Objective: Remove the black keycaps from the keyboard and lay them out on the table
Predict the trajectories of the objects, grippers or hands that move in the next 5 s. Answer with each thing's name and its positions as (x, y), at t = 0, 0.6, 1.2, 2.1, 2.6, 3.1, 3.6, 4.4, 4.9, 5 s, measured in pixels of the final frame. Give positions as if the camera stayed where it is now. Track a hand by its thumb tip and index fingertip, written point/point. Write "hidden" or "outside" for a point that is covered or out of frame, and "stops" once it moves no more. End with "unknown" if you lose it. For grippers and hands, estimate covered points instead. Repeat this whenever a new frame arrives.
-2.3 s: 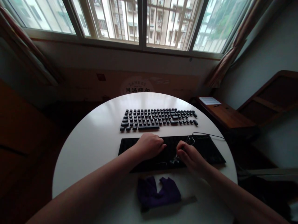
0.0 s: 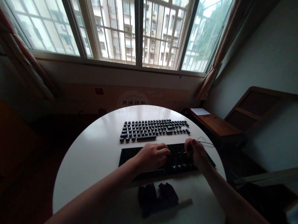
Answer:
wire keycap puller: (192, 149) hidden hidden hidden (186, 133) (190, 154) (185, 155) (185, 164) (192, 157) (192, 157)
black keycap: (169, 155) (161, 141) (160, 135) stops
black keycap: (174, 167) (174, 167) (174, 167) (174, 167) (174, 167) (174, 167) (174, 167) (174, 167) (181, 165) (181, 165)
left hand: (166, 157)/(170, 156) (159, 145)/(161, 143) (157, 148)/(154, 149) (157, 148)/(155, 150) (157, 147)/(155, 149) (169, 159)/(170, 148) stops
right hand: (192, 140)/(187, 150) (162, 143)/(159, 142) (161, 136)/(159, 135) (160, 137)/(158, 136) (188, 123)/(177, 134) (184, 152)/(183, 156) (181, 155)/(180, 158) (179, 163)/(176, 166) (186, 155)/(184, 159) (187, 153)/(186, 158)

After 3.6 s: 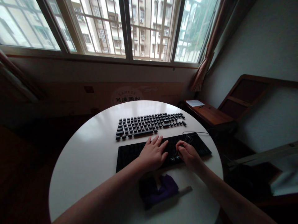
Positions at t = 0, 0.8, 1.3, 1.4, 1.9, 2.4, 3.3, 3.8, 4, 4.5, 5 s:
wire keycap puller: (183, 146) (182, 155) (189, 148) (189, 148) (187, 150) (186, 147) hidden hidden hidden (191, 142) (189, 147)
black keycap: (173, 159) (173, 159) (179, 157) (179, 157) (171, 150) (168, 145) (161, 128) (160, 131) stops
left hand: (168, 154)/(168, 142) (169, 154)/(168, 141) (168, 154)/(168, 142) (169, 152)/(168, 143) (170, 152)/(168, 151) (167, 146)/(166, 147) (163, 146)/(157, 149) (163, 147)/(157, 149) (163, 147)/(158, 149) (169, 153)/(165, 147) unknown
right hand: (178, 147)/(178, 150) (176, 155)/(174, 158) (183, 146)/(182, 150) (184, 145)/(183, 149) (181, 150)/(179, 153) (184, 148)/(178, 149) (163, 129)/(162, 128) (161, 131)/(160, 130) (161, 130)/(160, 128) (195, 130)/(183, 140) (183, 144)/(183, 148)

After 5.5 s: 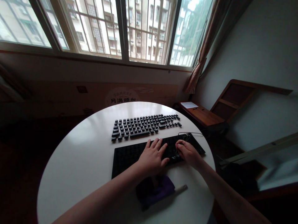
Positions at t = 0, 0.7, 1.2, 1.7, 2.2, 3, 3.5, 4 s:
wire keycap puller: (182, 146) (185, 151) (188, 152) (183, 156) (183, 153) hidden hidden hidden
black keycap: (174, 158) (174, 158) (175, 154) (169, 150) (168, 147) (167, 131) (161, 131) (161, 131)
left hand: (169, 159)/(167, 144) (169, 159)/(167, 144) (170, 158)/(169, 150) (167, 153)/(167, 151) (167, 151)/(166, 149) (159, 149)/(155, 151) (159, 151)/(155, 154) (159, 151)/(155, 154)
right hand: (176, 145)/(177, 148) (180, 150)/(178, 155) (182, 149)/(181, 154) (181, 155)/(179, 159) (177, 151)/(170, 147) (169, 132)/(167, 131) (162, 131)/(160, 130) (162, 131)/(161, 129)

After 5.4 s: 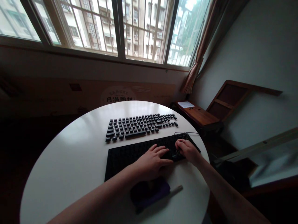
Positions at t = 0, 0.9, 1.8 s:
wire keycap puller: (181, 146) (188, 148) (186, 153)
left hand: (167, 170)/(174, 164) (167, 170)/(173, 164) (162, 152)/(161, 151)
right hand: (176, 142)/(177, 148) (185, 142)/(184, 149) (180, 149)/(176, 154)

